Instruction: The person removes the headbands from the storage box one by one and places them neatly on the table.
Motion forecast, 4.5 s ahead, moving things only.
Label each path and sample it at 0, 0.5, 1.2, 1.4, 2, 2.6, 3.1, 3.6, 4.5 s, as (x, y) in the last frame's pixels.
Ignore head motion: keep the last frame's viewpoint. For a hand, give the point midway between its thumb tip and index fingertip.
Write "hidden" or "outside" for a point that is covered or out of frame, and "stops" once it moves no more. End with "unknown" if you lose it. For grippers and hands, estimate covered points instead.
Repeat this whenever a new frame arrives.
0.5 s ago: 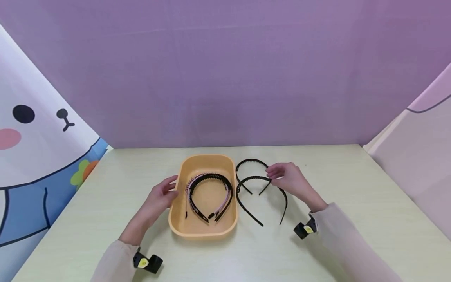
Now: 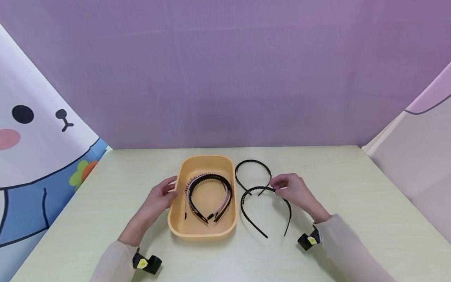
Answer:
black toothed headband: (264, 188) (267, 192) (263, 200) (262, 199) (260, 198) (259, 197) (258, 192) stops
right hand: (272, 188) (275, 195) (271, 202) (270, 203) (269, 202) (268, 201) (268, 196) (266, 193) (253, 179)

